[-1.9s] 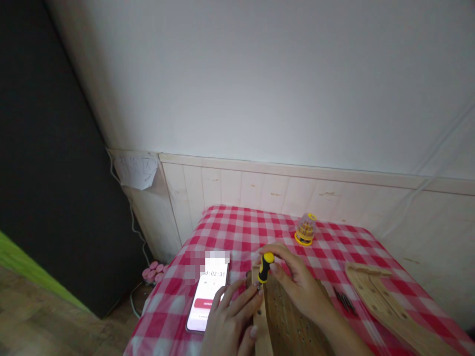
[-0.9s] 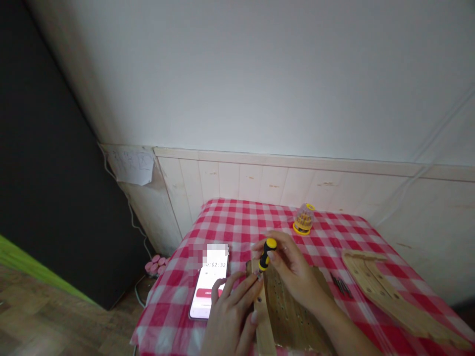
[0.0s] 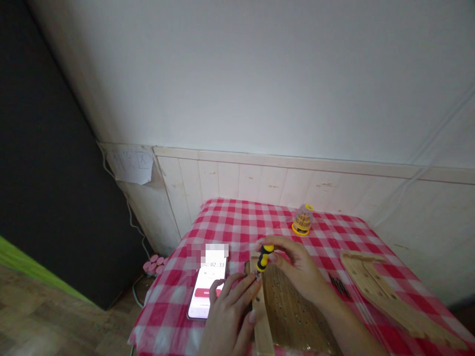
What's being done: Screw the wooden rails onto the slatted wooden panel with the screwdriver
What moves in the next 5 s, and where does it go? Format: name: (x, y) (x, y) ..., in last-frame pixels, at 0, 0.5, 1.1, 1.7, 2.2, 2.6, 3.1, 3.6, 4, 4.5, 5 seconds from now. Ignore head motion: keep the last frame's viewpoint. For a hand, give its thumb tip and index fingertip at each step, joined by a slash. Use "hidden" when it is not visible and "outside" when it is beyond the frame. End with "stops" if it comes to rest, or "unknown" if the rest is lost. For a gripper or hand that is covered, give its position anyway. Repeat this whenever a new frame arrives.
right hand: (268, 251)/(255, 244) (267, 252)/(261, 245) (267, 251)/(249, 237) (265, 254)/(267, 249) (262, 262)/(253, 247) (266, 252)/(261, 242) (262, 258)/(253, 247) (267, 252)/(250, 236) (264, 255)/(254, 245) (263, 257)/(258, 244) (262, 259)/(246, 240)

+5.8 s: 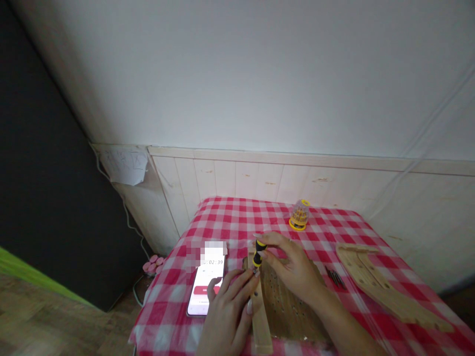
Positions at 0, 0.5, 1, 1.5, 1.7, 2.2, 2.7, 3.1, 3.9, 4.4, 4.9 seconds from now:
right hand: (260, 247)/(253, 242) (265, 246)/(250, 236) (261, 251)/(257, 246) (259, 255)/(250, 248) (261, 250)/(252, 249) (263, 256)/(247, 245) (264, 252)/(246, 241) (260, 258)/(255, 249) (273, 253)/(247, 247) (265, 256)/(254, 255) (267, 251)/(258, 252)

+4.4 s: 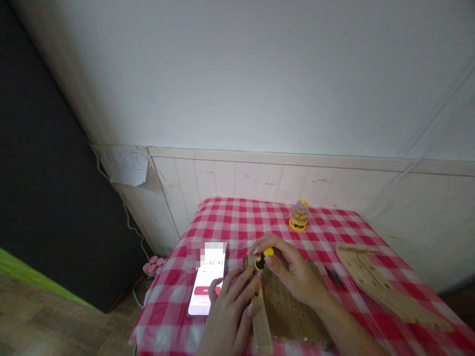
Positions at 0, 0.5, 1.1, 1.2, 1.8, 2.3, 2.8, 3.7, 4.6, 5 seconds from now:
right hand: (266, 256)/(255, 255) (268, 251)/(258, 253) (276, 241)/(251, 243) (272, 244)/(251, 244) (268, 248)/(253, 250) (266, 256)/(258, 251) (267, 254)/(255, 250) (267, 257)/(254, 257) (267, 251)/(260, 248) (267, 251)/(249, 244)

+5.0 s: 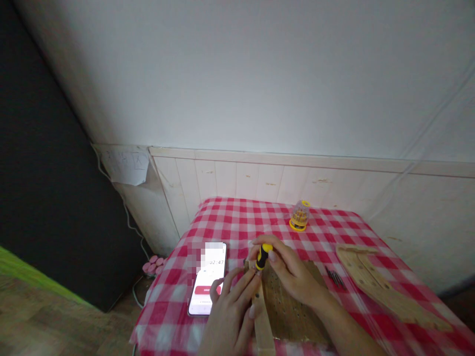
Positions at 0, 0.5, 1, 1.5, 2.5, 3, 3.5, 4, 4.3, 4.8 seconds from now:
right hand: (267, 251)/(250, 244) (266, 249)/(249, 243) (262, 259)/(260, 252) (266, 254)/(253, 249) (265, 256)/(258, 259) (268, 250)/(247, 250) (262, 263)/(259, 257) (272, 248)/(259, 255) (272, 246)/(251, 258) (267, 257)/(261, 256)

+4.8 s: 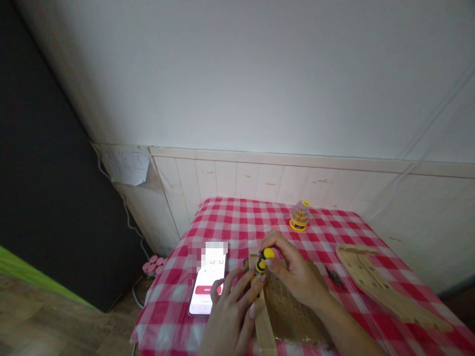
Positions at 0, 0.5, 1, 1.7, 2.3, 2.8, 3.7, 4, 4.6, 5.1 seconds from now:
right hand: (268, 257)/(261, 255) (265, 257)/(253, 255) (277, 251)/(254, 264) (264, 259)/(259, 257) (268, 255)/(248, 248) (264, 255)/(259, 256) (266, 258)/(255, 253) (263, 257)/(263, 254) (268, 254)/(250, 252) (266, 257)/(262, 257)

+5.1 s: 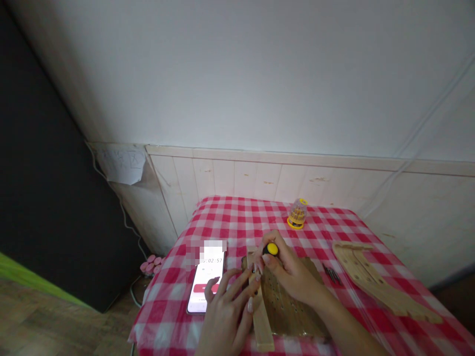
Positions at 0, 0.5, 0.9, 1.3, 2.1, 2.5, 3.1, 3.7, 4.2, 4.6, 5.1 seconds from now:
yellow and black screwdriver: (269, 253) (259, 260) (265, 256) (262, 253) (259, 253) (261, 255) (263, 255) (263, 255) (263, 255) (259, 257) hidden
right hand: (264, 255)/(260, 254) (266, 258)/(249, 257) (261, 257)/(260, 253) (270, 249)/(252, 232) (266, 251)/(248, 226) (257, 253)/(256, 243) (257, 255)/(250, 247) (257, 254)/(260, 246) (260, 254)/(248, 240) (259, 256)/(246, 231) unknown

